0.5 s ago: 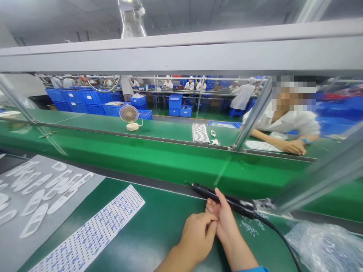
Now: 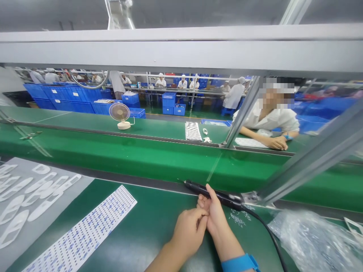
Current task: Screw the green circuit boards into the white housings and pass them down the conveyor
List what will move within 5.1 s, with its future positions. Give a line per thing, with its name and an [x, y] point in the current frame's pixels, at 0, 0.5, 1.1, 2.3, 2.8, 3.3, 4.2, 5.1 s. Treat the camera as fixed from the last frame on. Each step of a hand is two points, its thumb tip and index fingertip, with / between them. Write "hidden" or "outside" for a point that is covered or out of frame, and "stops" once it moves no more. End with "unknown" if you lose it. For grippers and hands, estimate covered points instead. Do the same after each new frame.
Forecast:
left hand: [204, 216]/[209, 218] [204, 216]/[210, 219] [204, 217]/[210, 219] [202, 219]/[204, 218] [203, 219]/[205, 220] [203, 218]/[203, 221] [205, 219]/[201, 227] [205, 219]/[201, 227]

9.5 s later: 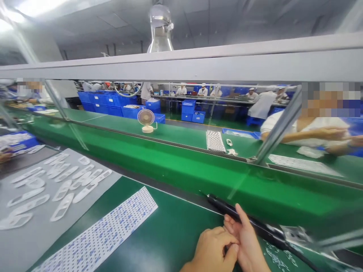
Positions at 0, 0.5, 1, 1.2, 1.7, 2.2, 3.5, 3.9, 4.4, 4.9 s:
black corded electric screwdriver: [244, 219] [241, 218] [238, 217] [236, 215] [237, 215] [242, 218] [241, 215] [243, 217] [243, 217] [241, 215]
left hand: [232, 249]/[239, 250] [229, 242]/[235, 241] [167, 191]/[171, 193] [162, 185]/[166, 187] [160, 183]/[163, 185] [167, 185]/[170, 187] [228, 240]/[232, 250] [228, 244]/[232, 250] [228, 240]/[232, 248] [227, 237]/[228, 247]

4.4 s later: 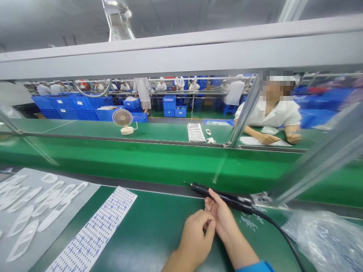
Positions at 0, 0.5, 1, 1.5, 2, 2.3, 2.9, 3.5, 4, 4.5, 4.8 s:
right hand: [207, 187]/[208, 199] [208, 187]/[209, 197] [208, 186]/[208, 198] [204, 188]/[207, 197] [211, 185]/[203, 191] [212, 186]/[203, 188] [213, 184]/[205, 192] [214, 183]/[206, 201] [218, 184]/[216, 209] [218, 184]/[221, 214] [220, 184]/[222, 213]

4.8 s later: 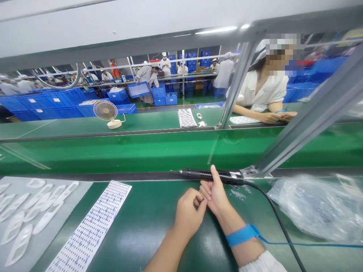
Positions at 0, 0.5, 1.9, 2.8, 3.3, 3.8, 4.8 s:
right hand: [211, 165]/[213, 190] [212, 165]/[214, 189] [212, 164]/[211, 185] stops

